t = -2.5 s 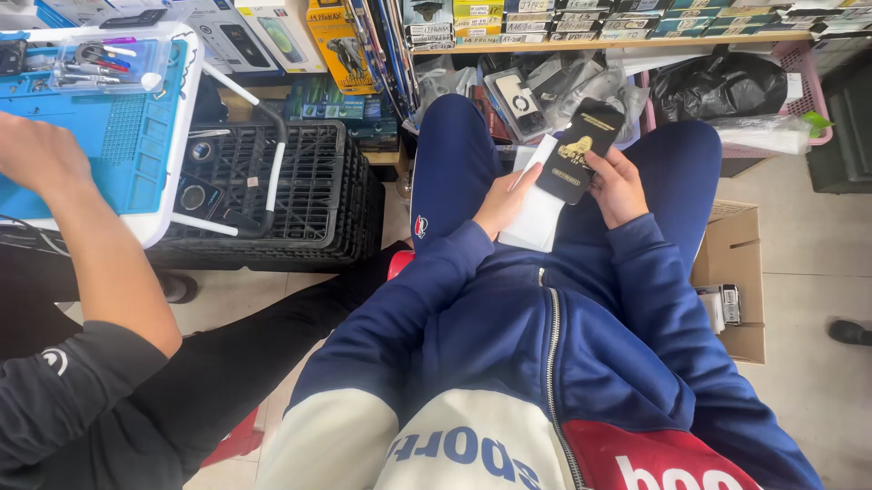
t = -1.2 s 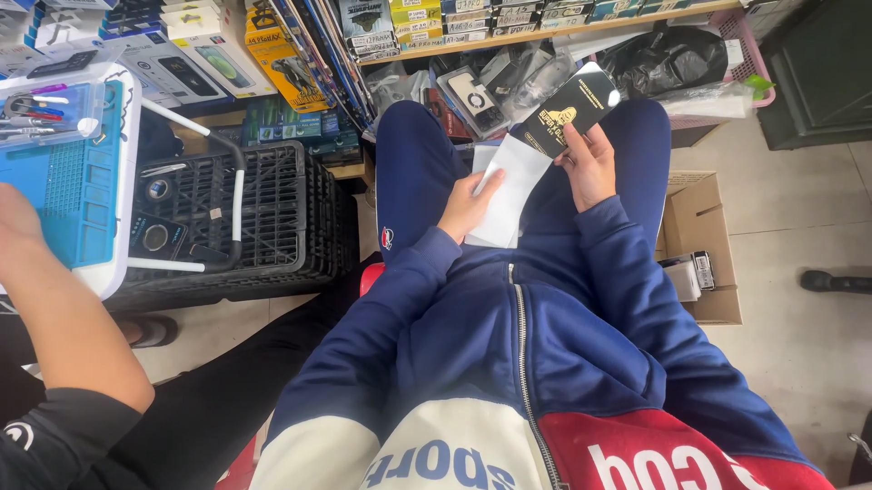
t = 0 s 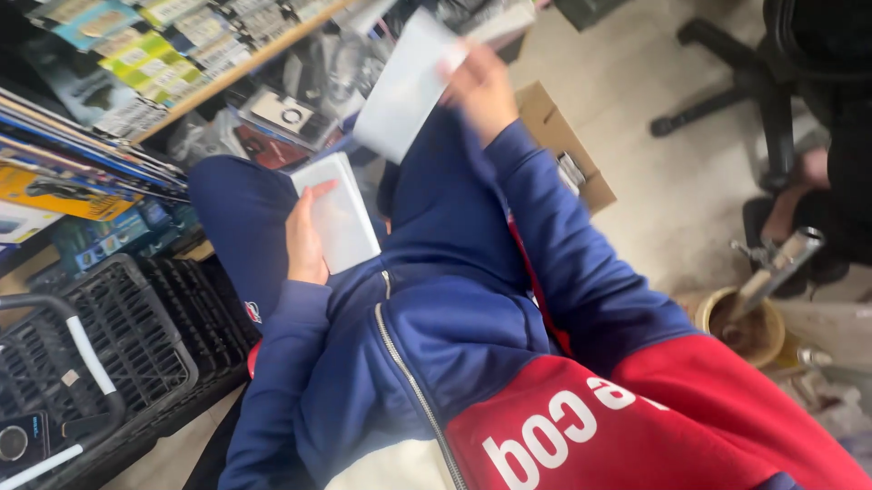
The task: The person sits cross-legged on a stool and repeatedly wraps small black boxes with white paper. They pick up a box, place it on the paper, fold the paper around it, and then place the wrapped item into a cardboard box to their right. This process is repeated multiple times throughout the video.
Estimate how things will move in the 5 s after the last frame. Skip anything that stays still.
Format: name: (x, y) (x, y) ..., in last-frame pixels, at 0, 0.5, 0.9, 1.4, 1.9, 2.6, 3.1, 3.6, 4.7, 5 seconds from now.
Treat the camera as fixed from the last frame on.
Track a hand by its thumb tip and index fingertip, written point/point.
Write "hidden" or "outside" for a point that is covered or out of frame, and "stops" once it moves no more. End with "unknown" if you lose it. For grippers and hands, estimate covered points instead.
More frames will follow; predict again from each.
stack of white sleeves: (338, 214) (345, 209) (345, 208) (343, 208) (336, 212) (316, 218) (322, 220) stops
white paper sleeve: (409, 86) (569, 169) (559, 189) (554, 183) (545, 189) (525, 207) stops
black screen protector with gold logo: hidden hidden hidden hidden hidden hidden hidden (350, 129) (328, 150) (310, 146)
white paper sleeve: hidden hidden hidden hidden hidden (339, 194) (344, 201) (341, 199) (307, 196) (292, 190)
left hand: (307, 189)/(334, 183) (321, 183)/(343, 181) (326, 184)/(348, 181) (325, 185)/(345, 182) (326, 211)/(331, 182) (317, 190)/(293, 167) (330, 191)/(339, 192) (333, 193)/(340, 202) (310, 190)/(325, 186) (303, 183)/(311, 177)
right hand: (441, 65)/(445, 53) (588, 157)/(593, 164) (575, 193)/(577, 193) (572, 195)/(578, 187) (523, 95)/(520, 91) (346, 135)/(339, 123) (343, 146)/(344, 153) (360, 106)/(361, 120) (342, 127)/(337, 88) (321, 203)/(299, 187)

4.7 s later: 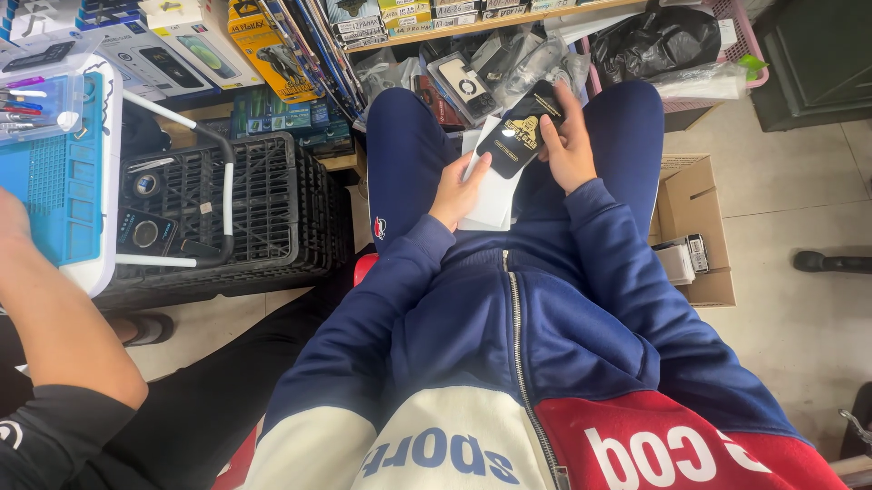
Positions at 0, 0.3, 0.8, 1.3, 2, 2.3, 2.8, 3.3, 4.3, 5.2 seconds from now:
left hand: (489, 157)/(498, 159) (483, 148)/(487, 147) (495, 157)/(498, 154) (490, 159)/(500, 164) (494, 155)/(499, 156) (485, 153)/(492, 153) (483, 147)/(487, 145) (487, 152)/(490, 150) stops
right hand: (544, 117)/(558, 83) (494, 171)/(479, 149) (531, 122)/(545, 87) (546, 117)/(550, 86) (538, 120)/(551, 88) (497, 162)/(484, 145) (505, 149)/(498, 123) (541, 119)/(556, 87) (522, 134)/(522, 98) (496, 162)/(481, 145)

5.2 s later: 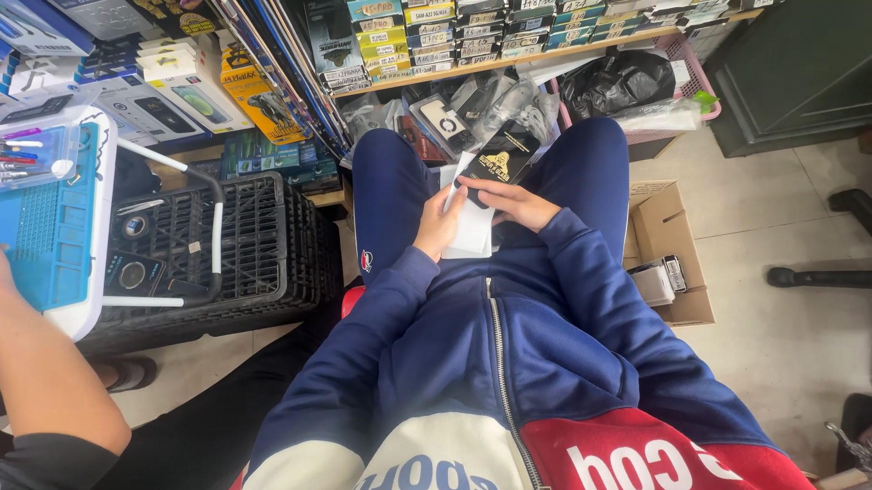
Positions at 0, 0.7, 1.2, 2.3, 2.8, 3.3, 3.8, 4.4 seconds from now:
right hand: (475, 193)/(461, 178) (482, 185)/(467, 173) (471, 195)/(457, 176) (496, 168)/(493, 144) (513, 150)/(512, 131) (484, 178)/(471, 168) (471, 206)/(459, 180) (470, 201)/(460, 180)

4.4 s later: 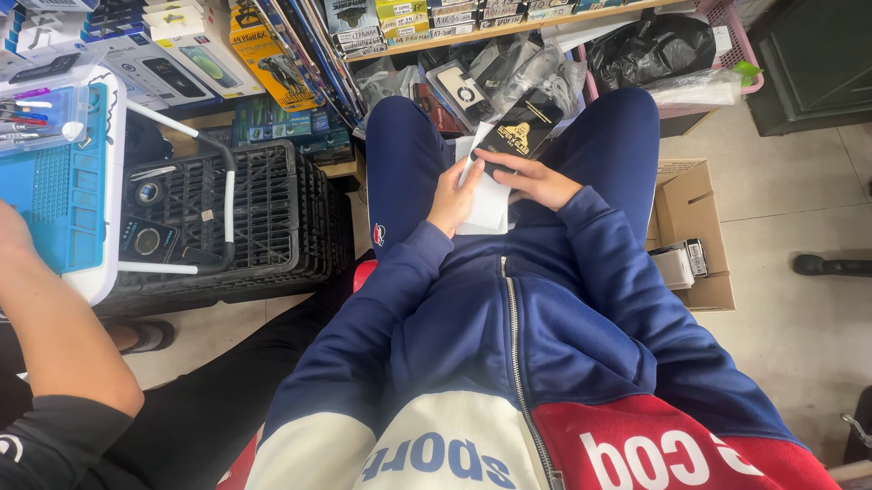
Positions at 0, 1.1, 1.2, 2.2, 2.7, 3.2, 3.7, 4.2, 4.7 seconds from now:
black screen protector with gold logo: (516, 135) (508, 129) (499, 125) (508, 129) (514, 133) (519, 143) (516, 139) (524, 127) (555, 105)
white paper sleeve: (473, 158) (466, 156) (459, 156) (467, 156) (474, 160) (481, 165) (478, 163) (487, 173) (497, 189)
left hand: (483, 159)/(492, 163) (482, 153)/(481, 150) (474, 148)/(478, 147) (482, 155)/(486, 153) (485, 158)/(489, 155) (487, 164)/(496, 173) (488, 161)/(492, 156) (497, 158)/(499, 160) (495, 163)/(496, 166)
right hand: (488, 176)/(477, 153) (527, 131)/(527, 105) (507, 153)/(494, 135) (492, 168)/(477, 152) (498, 155)/(494, 125) (538, 125)/(549, 91) (537, 123)/(545, 97) (533, 125)/(528, 131) (567, 113)/(563, 120)

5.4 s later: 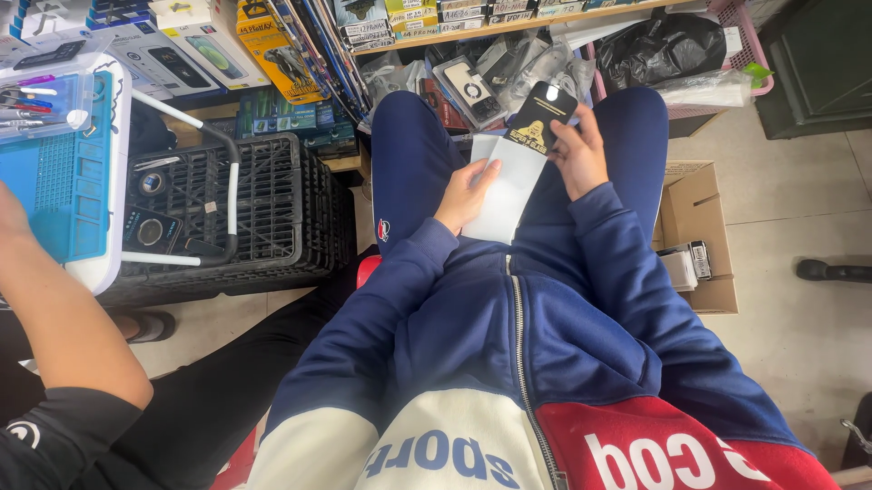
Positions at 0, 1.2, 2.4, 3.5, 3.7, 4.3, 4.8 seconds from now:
white paper sleeve: (503, 189) (536, 151) (670, 270) stops
left hand: (504, 161)/(506, 163) (483, 156)/(499, 165) (488, 162)/(508, 167) (476, 180)/(497, 165) (487, 171)/(494, 155) (495, 166)/(492, 163) (508, 178)/(501, 184)
right hand: (553, 123)/(559, 102) (562, 122)/(568, 112) (683, 285)/(686, 285) (630, 118)/(624, 113) (543, 117)/(543, 107) (534, 132)/(527, 136) (513, 147)/(516, 153)

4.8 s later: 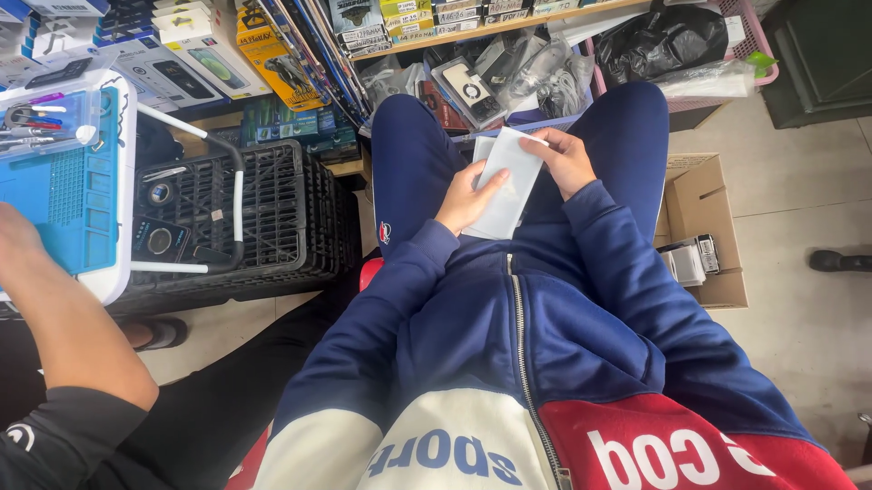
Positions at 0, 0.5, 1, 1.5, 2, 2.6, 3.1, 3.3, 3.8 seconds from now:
black screen protector with gold logo: hidden (543, 131) (568, 107) (531, 132) (517, 126) (523, 130) (525, 132) (525, 131) (519, 128)
white paper sleeve: (504, 181) (511, 180) (507, 177) (494, 173) (479, 159) (483, 163) (486, 164) (486, 164) (479, 161)
left hand: (515, 171)/(509, 178) (515, 175)/(507, 183) (506, 168)/(502, 173) (502, 159)/(504, 166) (487, 155)/(493, 161) (488, 161)/(494, 167) (491, 159)/(488, 179) (491, 160)/(491, 177) (486, 157)/(493, 159)
right hand: (520, 141)/(523, 147) (558, 112)/(555, 124) (597, 100)/(586, 109) (562, 112)/(552, 131) (506, 149)/(492, 131) (495, 163)/(483, 146) (521, 140)/(514, 112) (509, 156)/(488, 144) (505, 155)/(491, 147)

